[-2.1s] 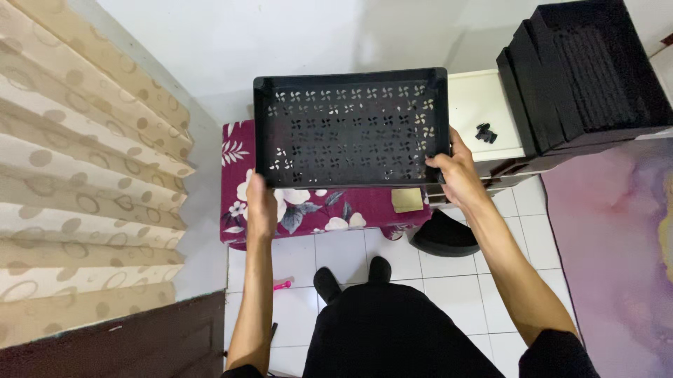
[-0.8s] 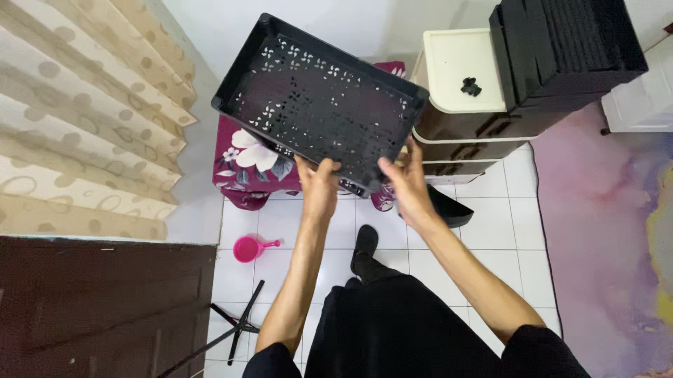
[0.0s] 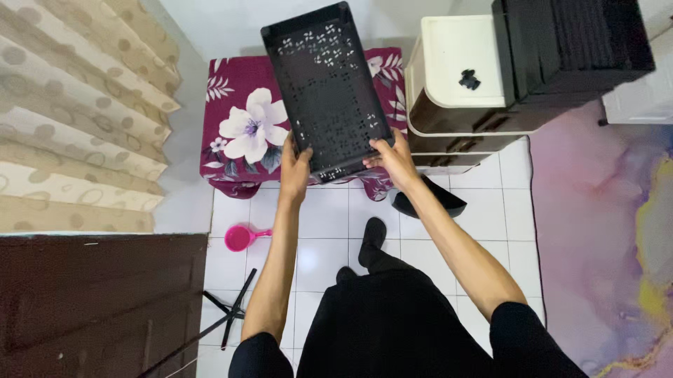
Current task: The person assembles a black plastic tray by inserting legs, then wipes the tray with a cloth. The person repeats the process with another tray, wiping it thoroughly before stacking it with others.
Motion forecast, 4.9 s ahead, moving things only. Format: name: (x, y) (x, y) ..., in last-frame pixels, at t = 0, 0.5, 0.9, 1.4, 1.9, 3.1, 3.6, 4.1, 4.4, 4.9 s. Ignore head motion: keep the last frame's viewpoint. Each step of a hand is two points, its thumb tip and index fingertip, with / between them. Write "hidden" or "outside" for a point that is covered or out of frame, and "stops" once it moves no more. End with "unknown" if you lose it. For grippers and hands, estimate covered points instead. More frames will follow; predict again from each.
black two-tier perforated rack: (327, 92) (319, 81) (313, 81) (314, 87) stops
stack of black trays with rods: (573, 40) (573, 40) (573, 40) (573, 40) (573, 40) (573, 40) (573, 40) (549, 37) (528, 40) (512, 42)
bunch of small black plastic connectors: (469, 80) (469, 80) (469, 80) (469, 80) (469, 80) (439, 90) stops
left hand: (310, 152)/(297, 130) (294, 119)/(286, 103) (290, 118)/(283, 105) (290, 108)/(278, 97) (419, 106)/(418, 87) (425, 104)/(428, 78) (509, 55)/(491, 60) (521, 61)/(501, 65) (500, 65)/(472, 83) (484, 65)/(454, 83)
right hand: (373, 143)/(377, 133) (347, 128)/(352, 121) (341, 125)/(344, 122) (363, 129)/(372, 118) (462, 104)/(471, 88) (447, 100)/(446, 81) outside/(672, 24) (597, 74)/(562, 73) (578, 76)/(546, 75) (560, 78)/(537, 78)

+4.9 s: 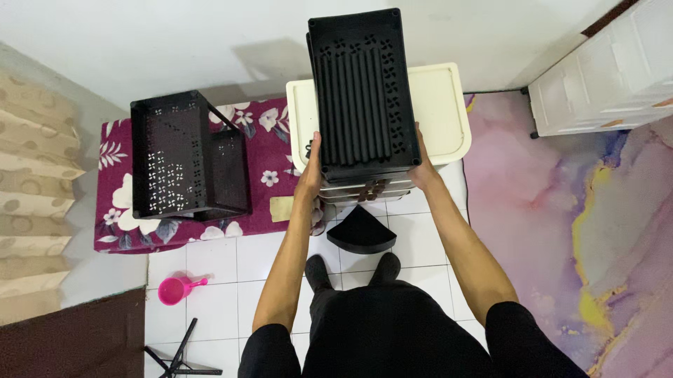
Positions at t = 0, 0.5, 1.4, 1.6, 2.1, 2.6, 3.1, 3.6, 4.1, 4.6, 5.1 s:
stack of black trays with rods: (363, 97) (355, 96) (359, 89) (352, 89) (347, 91) (347, 92) stops
left hand: (316, 136)/(316, 142) (298, 138)/(306, 131) (312, 155)/(312, 143) (307, 151)/(302, 140) (314, 155)/(304, 129) (307, 142)/(303, 126) (302, 138)/(304, 131) (302, 135)/(299, 128) (302, 137)/(293, 125) (310, 146)/(298, 115) (306, 147)/(299, 114)
right hand: (420, 131)/(411, 123) (415, 123)/(397, 120) (418, 118)/(393, 117) (414, 115)/(390, 112) (395, 133)/(392, 102) (392, 131)/(388, 103) (394, 126)/(390, 109) (397, 133)/(386, 114) (392, 139)/(387, 110) (397, 134)/(394, 102) (400, 131)/(397, 100)

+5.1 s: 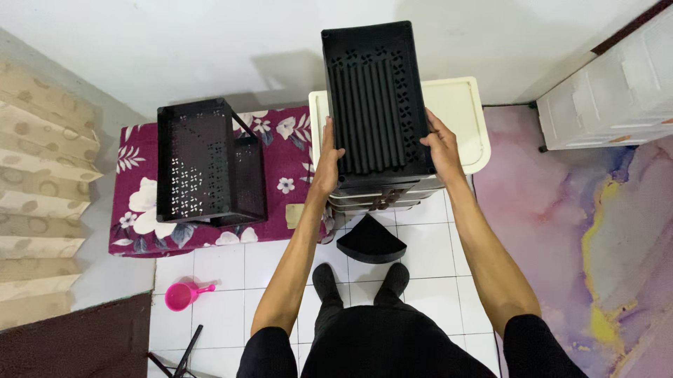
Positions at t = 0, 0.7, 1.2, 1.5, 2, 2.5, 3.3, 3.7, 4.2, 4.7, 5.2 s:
black two-tier perforated rack: (202, 163) (202, 163) (202, 163) (202, 163) (187, 142) (125, 115) (168, 278) outside (516, 261) (470, 153) (473, 108)
stack of black trays with rods: (376, 103) (374, 105) (337, 112) stops
left hand: (336, 150)/(328, 118) (334, 145)/(319, 125) (231, 166)/(230, 153) (140, 184)/(136, 176) (177, 188)/(168, 174) (101, 179)/(102, 157) (82, 325)/(74, 222) (285, 372)/(272, 253) (444, 257)/(423, 185) (425, 175)/(409, 126) (410, 140)/(392, 103)
right hand: (427, 138)/(424, 108) (427, 125)/(432, 104) (308, 167)/(300, 154) (227, 181)/(228, 174) (217, 186)/(233, 167) (210, 162)/(216, 144) (329, 292)/(335, 222) outside/(534, 299) (592, 265)/(595, 238) (524, 175)/(536, 150) (493, 136)/(504, 115)

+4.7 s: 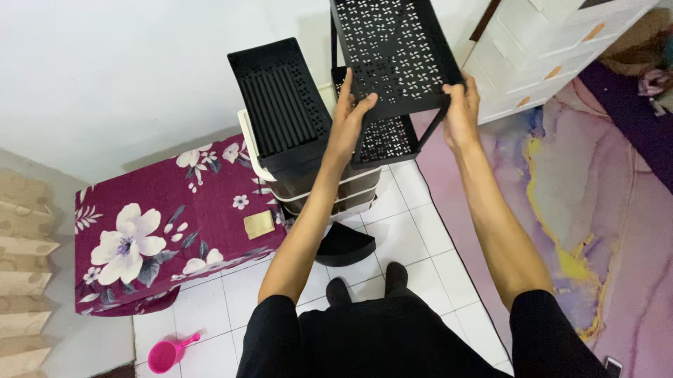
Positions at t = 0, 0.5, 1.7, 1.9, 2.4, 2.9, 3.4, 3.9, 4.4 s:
black two-tier perforated rack: (393, 53) (371, 40) (371, 42) (371, 42) (369, 45) (387, 98) stops
left hand: (373, 98)/(350, 73) (355, 84)/(334, 66) (354, 86)/(334, 75) (352, 88)/(336, 74) (321, 98)/(314, 84) (301, 117)/(301, 102) (303, 198)/(306, 188) (324, 264)/(328, 258) (318, 257)/(317, 254)
right hand: (448, 88)/(450, 69) (418, 72)/(421, 56) (421, 63)/(421, 54) (421, 62)/(422, 55) (421, 67)/(433, 52) (438, 98)/(461, 77) (419, 169)/(425, 157) (421, 248)/(418, 240) (385, 246)/(386, 242)

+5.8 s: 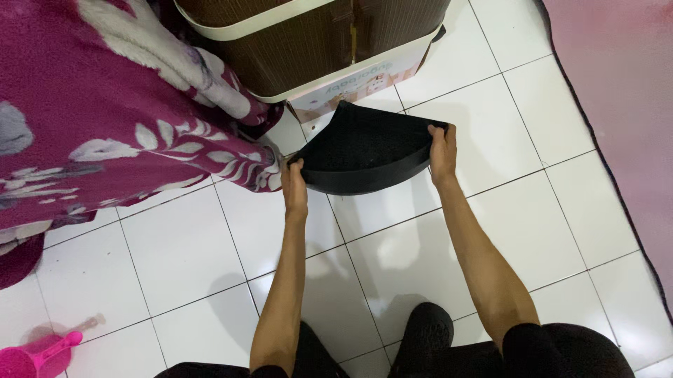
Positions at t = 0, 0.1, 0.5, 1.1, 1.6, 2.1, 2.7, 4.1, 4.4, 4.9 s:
black quarter-circle perforated tray: (364, 144) (364, 142) (383, 121) (437, 92) outside outside (29, 84) hidden hidden hidden
left hand: (298, 161)/(299, 153) (299, 163)/(298, 151) (309, 163)/(303, 137) (375, 182)/(309, 155) outside outside outside unknown
right hand: (438, 129)/(435, 122) (439, 132)/(437, 122) (457, 136)/(472, 111) (573, 128)/(604, 92) unknown

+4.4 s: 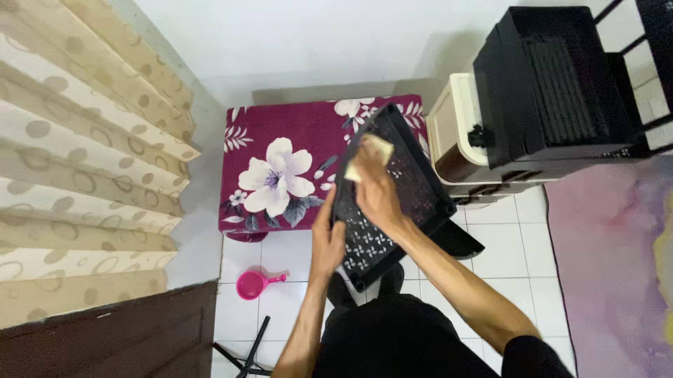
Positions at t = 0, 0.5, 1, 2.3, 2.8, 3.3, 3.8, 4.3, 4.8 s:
black quarter-circle perforated tray: (391, 200) (381, 208) (393, 193) (387, 179) (391, 132) (412, 157) (411, 159) (427, 186) (423, 198)
folded yellow cloth: (370, 156) (371, 152) (383, 128) (410, 148) (384, 219) (431, 117) (386, 218) (403, 149) (422, 151)
left hand: (338, 224)/(333, 182) (329, 229)/(327, 186) (330, 219)/(326, 173) (338, 215)/(333, 174) (340, 190)/(325, 151) (353, 193)/(340, 149) (352, 178)/(343, 152) (373, 190)/(367, 162) (374, 192)/(370, 164)
right hand: (360, 180)/(351, 156) (383, 154)/(366, 135) (373, 150)/(366, 113) (413, 179)/(411, 140) (386, 238)/(376, 221) (431, 143)/(438, 100) (397, 235)/(373, 212) (396, 171)/(383, 143) (424, 170)/(414, 143)

